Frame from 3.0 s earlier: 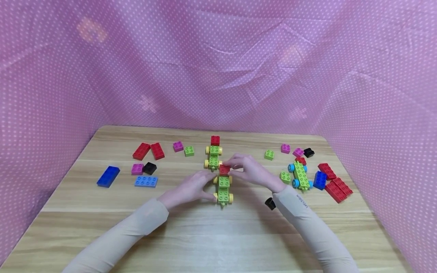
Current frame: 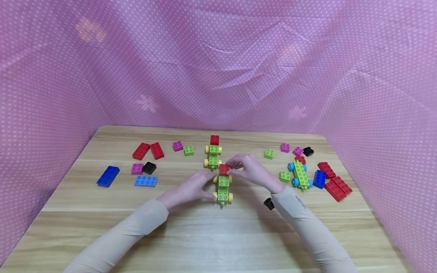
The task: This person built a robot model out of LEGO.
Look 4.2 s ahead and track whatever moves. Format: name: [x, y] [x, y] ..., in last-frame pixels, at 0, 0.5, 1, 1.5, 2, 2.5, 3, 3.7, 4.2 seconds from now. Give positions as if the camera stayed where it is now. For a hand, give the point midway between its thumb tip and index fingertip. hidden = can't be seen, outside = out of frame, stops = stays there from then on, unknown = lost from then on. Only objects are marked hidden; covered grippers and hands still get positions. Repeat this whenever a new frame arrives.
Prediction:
small red square brick: [224, 169] [224, 170] [227, 170] [228, 170] [229, 171] [230, 170] [235, 166] [244, 157] [245, 150]
green toy car base with yellow wheels: [223, 187] [223, 187] [225, 188] [226, 189] [227, 189] [225, 187] [230, 184] [241, 174] [243, 167]
left hand: [214, 185] [214, 185] [216, 187] [217, 187] [216, 189] [215, 194] [220, 191] [229, 181] [230, 174]
right hand: [223, 169] [224, 169] [226, 170] [227, 170] [229, 171] [230, 170] [235, 166] [256, 159] [284, 157]

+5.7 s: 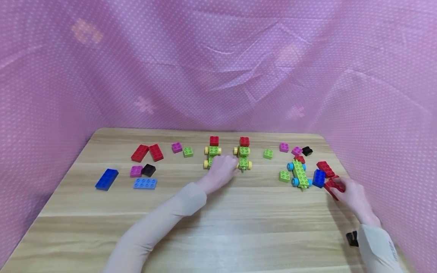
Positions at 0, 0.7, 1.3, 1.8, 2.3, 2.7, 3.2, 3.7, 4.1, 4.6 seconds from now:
light blue flat brick: [145, 184] [145, 184] [147, 182] [156, 185] [171, 189] [182, 187] [181, 188] [196, 190] [197, 190] [201, 190]
long red brick: [333, 190] [333, 190] [331, 192] [330, 194] [327, 197] [327, 199] [311, 201] [286, 197] [281, 194] [275, 193]
left hand: [233, 169] [191, 177] [153, 182] [159, 186] [176, 189] [185, 188] [181, 189] [196, 190] [188, 190] [191, 191]
right hand: [329, 185] [331, 188] [331, 190] [328, 191] [324, 196] [324, 201] [308, 204] [282, 199] [272, 194] [266, 194]

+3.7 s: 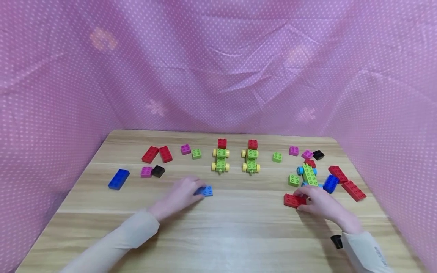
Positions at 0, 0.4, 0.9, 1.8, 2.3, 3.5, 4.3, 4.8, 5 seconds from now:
light blue flat brick: [203, 191] [204, 191] [208, 191] [222, 192] [226, 193] stops
long red brick: [295, 201] [289, 197] [283, 197] [262, 194] [251, 193] [240, 190] stops
left hand: [203, 191] [195, 191] [198, 192] [212, 193] [215, 193] stops
right hand: [291, 203] [281, 198] [275, 197] [255, 195] [243, 194] [232, 191] stops

